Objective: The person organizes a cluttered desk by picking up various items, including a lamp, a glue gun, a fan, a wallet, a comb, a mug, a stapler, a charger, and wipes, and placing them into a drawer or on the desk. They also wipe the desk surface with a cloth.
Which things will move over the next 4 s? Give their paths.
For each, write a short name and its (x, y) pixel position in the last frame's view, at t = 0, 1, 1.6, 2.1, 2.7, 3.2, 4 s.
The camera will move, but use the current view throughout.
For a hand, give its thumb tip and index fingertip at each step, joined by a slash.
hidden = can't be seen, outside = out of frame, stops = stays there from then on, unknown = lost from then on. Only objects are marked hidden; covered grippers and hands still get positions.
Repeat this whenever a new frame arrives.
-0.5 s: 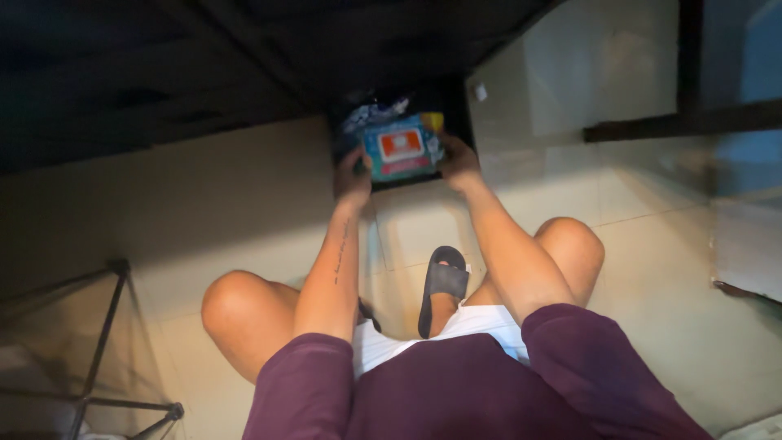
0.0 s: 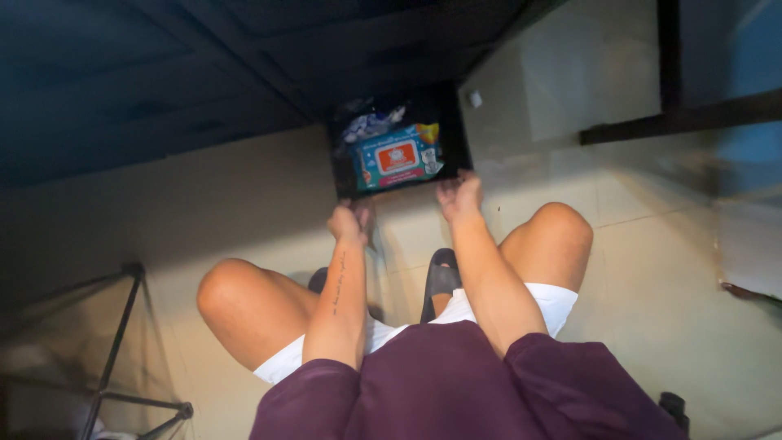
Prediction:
black drawer: (398, 144) (397, 102) hidden hidden hidden hidden hidden
left hand: (346, 201)/(351, 197) (323, 119)/(335, 113) (298, 241)/(303, 233) (300, 406)/(298, 379) outside outside outside
right hand: (463, 170)/(459, 170) (468, 98)/(454, 83) (359, 163)/(358, 163) (395, 247)/(383, 247) (181, 399)/(183, 375) outside outside

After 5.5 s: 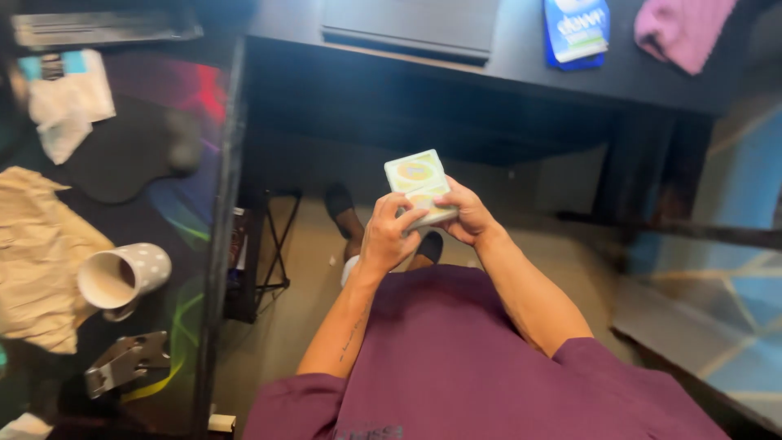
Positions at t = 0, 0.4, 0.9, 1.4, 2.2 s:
clear plastic card box with colorful ovals: (420, 187) (445, 196) (523, 150) (553, 126) hidden
left hand: (419, 231)/(425, 209) (426, 190)/(421, 176) (504, 152)/(497, 140) (532, 130)/(526, 113) (533, 148)/(520, 149)
right hand: (436, 197)/(421, 173) (473, 198)/(473, 176) (546, 160)/(552, 154) (575, 142)/(585, 127) (563, 147)/(598, 113)

